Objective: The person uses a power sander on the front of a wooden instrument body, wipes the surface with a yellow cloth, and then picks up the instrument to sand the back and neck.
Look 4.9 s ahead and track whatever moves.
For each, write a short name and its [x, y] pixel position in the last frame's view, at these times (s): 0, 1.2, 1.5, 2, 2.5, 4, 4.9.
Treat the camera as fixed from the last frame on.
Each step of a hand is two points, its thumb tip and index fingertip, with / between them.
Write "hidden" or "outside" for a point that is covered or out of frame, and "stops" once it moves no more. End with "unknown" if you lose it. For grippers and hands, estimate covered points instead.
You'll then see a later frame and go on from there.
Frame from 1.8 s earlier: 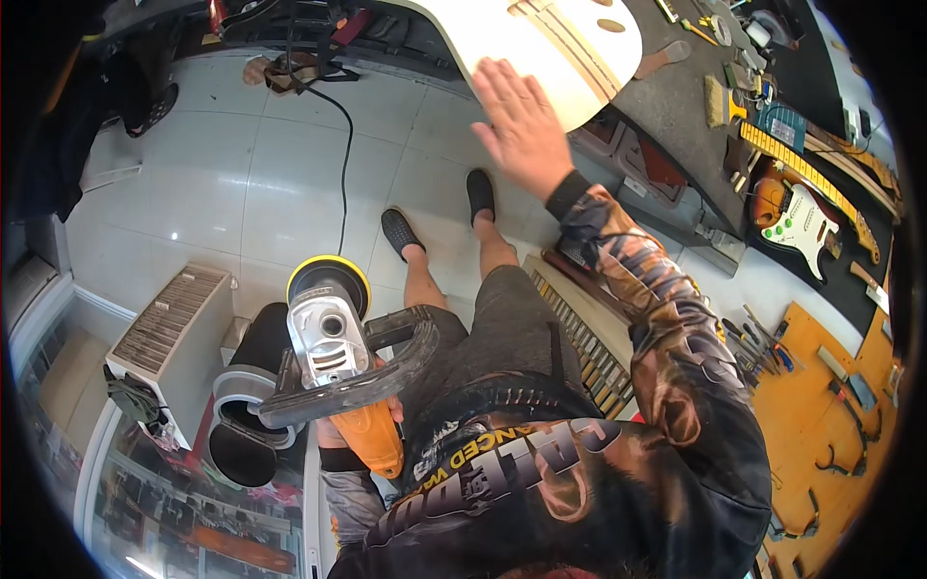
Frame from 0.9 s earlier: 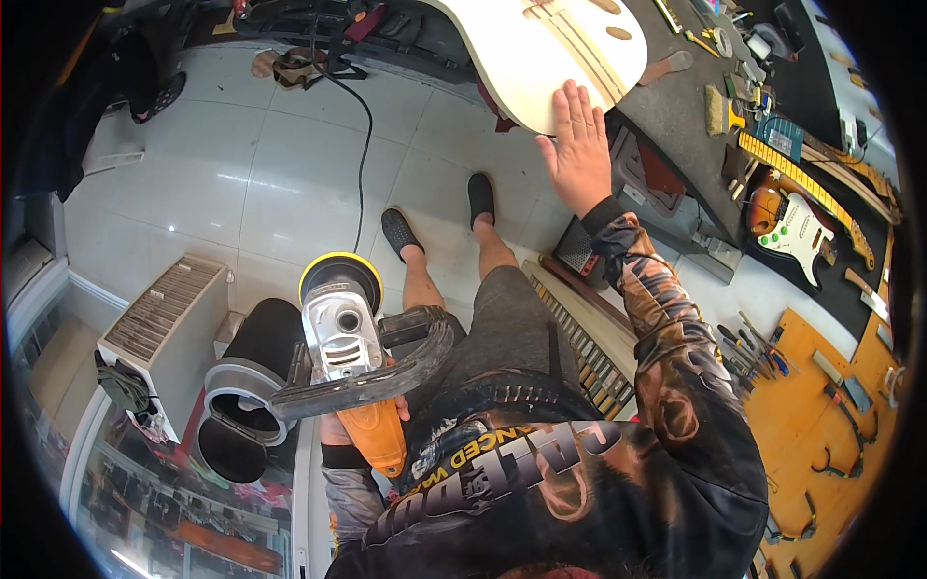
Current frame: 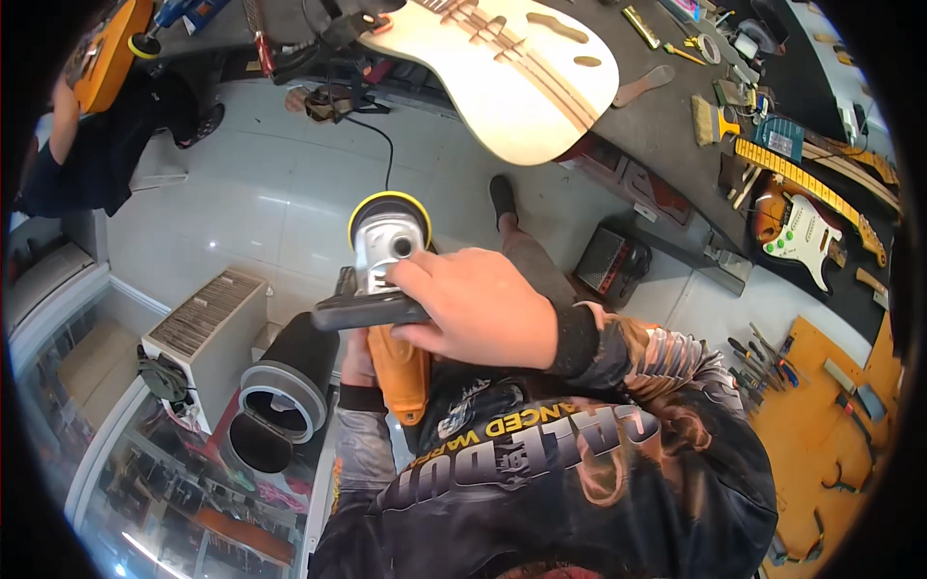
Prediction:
orange and silver power sander with yellow disc: [392, 289] [443, 168] [463, 167] [529, 164] [570, 165] [481, 192] [543, 188]
left hand: [344, 308]/[392, 290] [407, 229]/[416, 220] [420, 232]/[426, 223] [491, 223]/[492, 215] [542, 221]/[541, 212] [469, 255]/[466, 242] [526, 238]/[517, 226]
right hand: [406, 335]/[406, 292] [449, 170]/[484, 154] [483, 165]/[513, 152] [562, 163]/[587, 155] [606, 171]/[626, 161] [505, 212]/[532, 189] [565, 221]/[576, 183]

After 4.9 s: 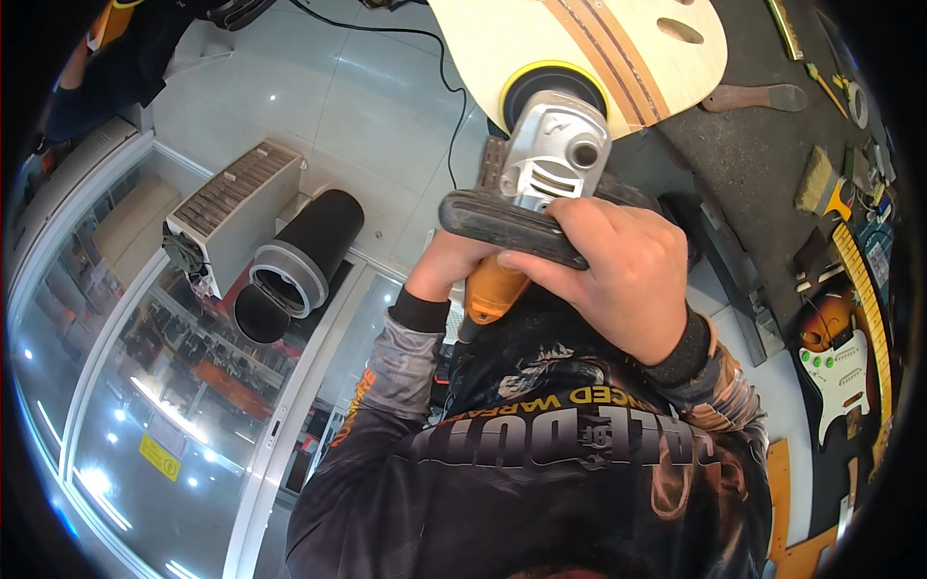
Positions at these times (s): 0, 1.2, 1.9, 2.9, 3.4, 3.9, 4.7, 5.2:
orange and silver power sander with yellow disc: [545, 188] [537, 194] [530, 188] [495, 172] [511, 177] [601, 196] [510, 179] [581, 198]
left hand: [515, 232]/[516, 209] [507, 241]/[507, 206] [510, 236]/[484, 172] [481, 223]/[494, 198] [495, 220]/[500, 197] [567, 234]/[568, 216] [507, 227]/[505, 201] [550, 239]/[547, 204]
right hand: [530, 263]/[565, 221] [505, 270]/[542, 233] [493, 254]/[537, 222] [462, 240]/[510, 212] [489, 255]/[536, 224] [591, 270]/[635, 243] [485, 257]/[532, 232] [557, 273]/[602, 250]

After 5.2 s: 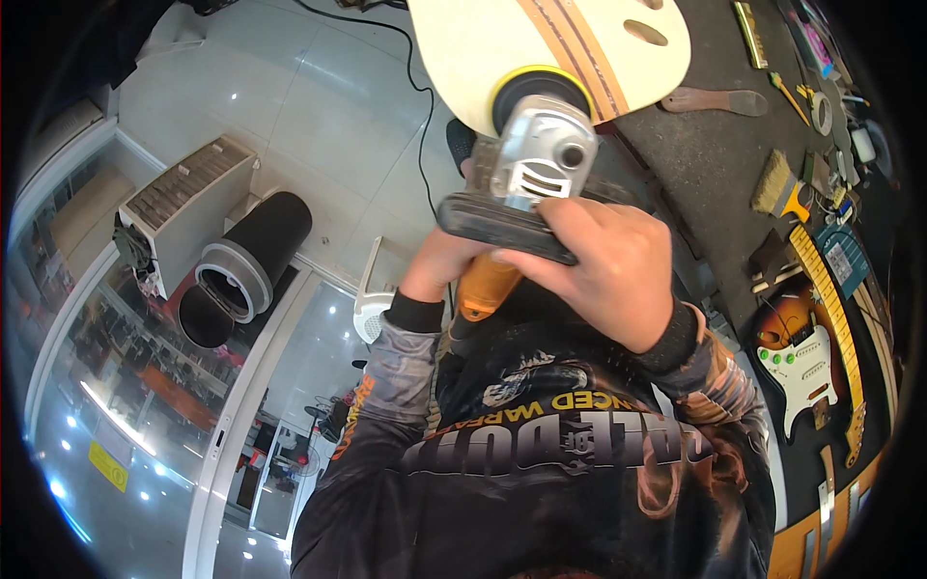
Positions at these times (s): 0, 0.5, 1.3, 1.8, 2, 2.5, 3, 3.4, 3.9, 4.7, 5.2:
orange and silver power sander with yellow disc: [536, 188] [472, 182] [535, 206] [456, 192] [419, 174] [404, 173] [413, 184] [512, 241] [386, 344] [265, 363] [277, 349]
left hand: [501, 233]/[500, 200] [449, 227]/[453, 204] [514, 241]/[511, 205] [447, 228]/[450, 199] [426, 220]/[430, 190] [420, 224]/[421, 193] [427, 230]/[425, 196] [487, 283]/[481, 240] [374, 388]/[412, 349] [251, 396]/[302, 366] [264, 370]/[302, 350]
right hand: [511, 258]/[559, 234] [444, 255]/[473, 215] [513, 274]/[544, 244] [424, 262]/[456, 234] [383, 247]/[415, 218] [375, 252]/[412, 223] [384, 261]/[415, 232] [500, 314]/[527, 285] [566, 82]/[574, 26] [463, 100]/[459, 56] [480, 89]/[452, 36]

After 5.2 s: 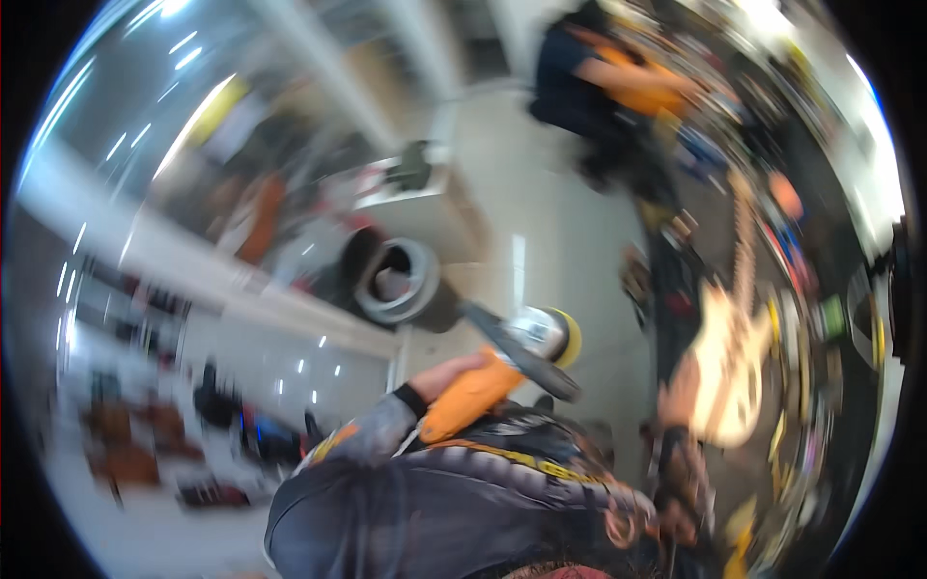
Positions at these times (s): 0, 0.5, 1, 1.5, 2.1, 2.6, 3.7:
orange and silver power sander with yellow disc: [504, 362] [550, 399] [558, 441] [553, 452] [547, 421] [558, 327] [585, 322]
left hand: [479, 354]/[503, 381] [523, 404]/[553, 414] [533, 460]/[561, 459] [520, 472]/[555, 472] [514, 433]/[547, 444] [525, 318]/[565, 341] [562, 336]/[577, 324]
right hand: [664, 386]/[684, 357] [654, 390]/[655, 368] [649, 418]/[649, 398] [655, 401]/[664, 377] [635, 432]/[632, 419] [546, 431]/[550, 406] [536, 446]/[557, 424]

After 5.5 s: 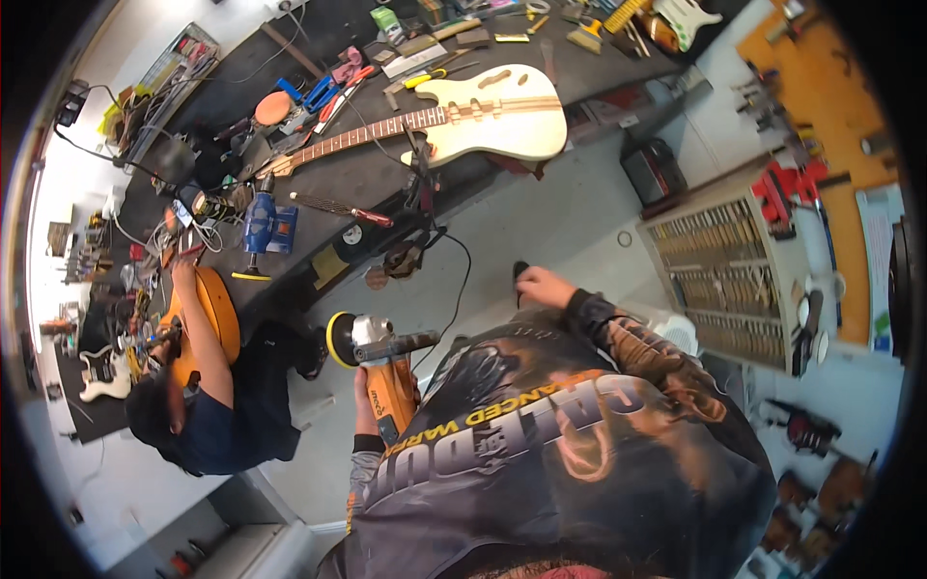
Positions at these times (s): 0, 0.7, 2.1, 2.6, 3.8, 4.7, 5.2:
orange and silver power sander with yellow disc: [380, 362] [348, 366] [289, 272] [277, 275] [276, 281] [317, 351] [344, 386]
left hand: [351, 366]/[402, 361] [321, 367]/[364, 368] [269, 275]/[298, 284] [255, 279]/[283, 286] [256, 284]/[283, 285] [304, 345]/[330, 349] [326, 379]/[352, 381]
right hand: [515, 288]/[518, 288] [573, 380]/[573, 382] [498, 216]/[521, 200] [543, 114]/[565, 102] [483, 232]/[494, 227] [490, 414]/[490, 405] [523, 454]/[527, 449]

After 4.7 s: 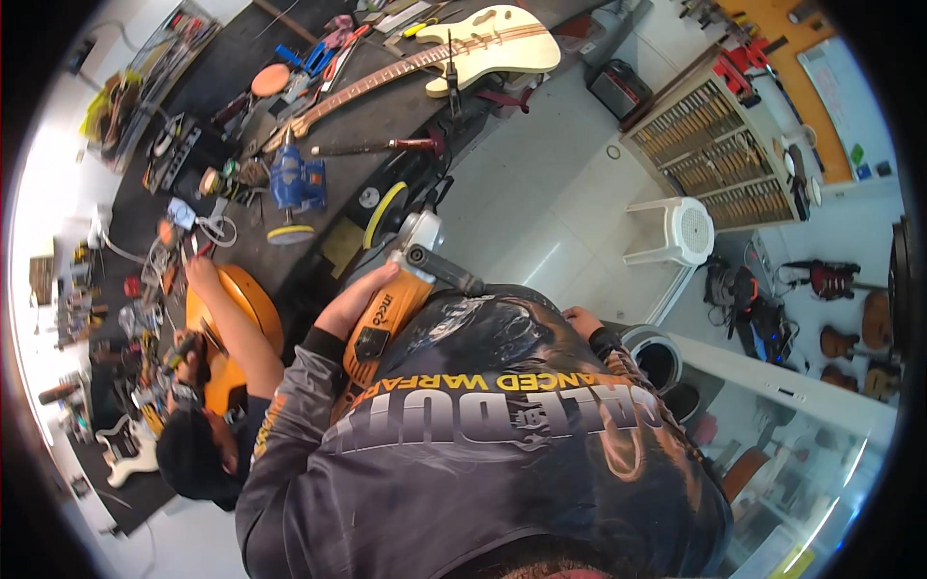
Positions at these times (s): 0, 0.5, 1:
orange and silver power sander with yellow disc: [406, 272] [448, 301] [394, 306]
left hand: [393, 264]/[416, 270] [430, 294]/[450, 299] [362, 291]/[408, 305]
right hand: [567, 322]/[563, 315] [605, 359]/[605, 353] [550, 356]/[555, 353]

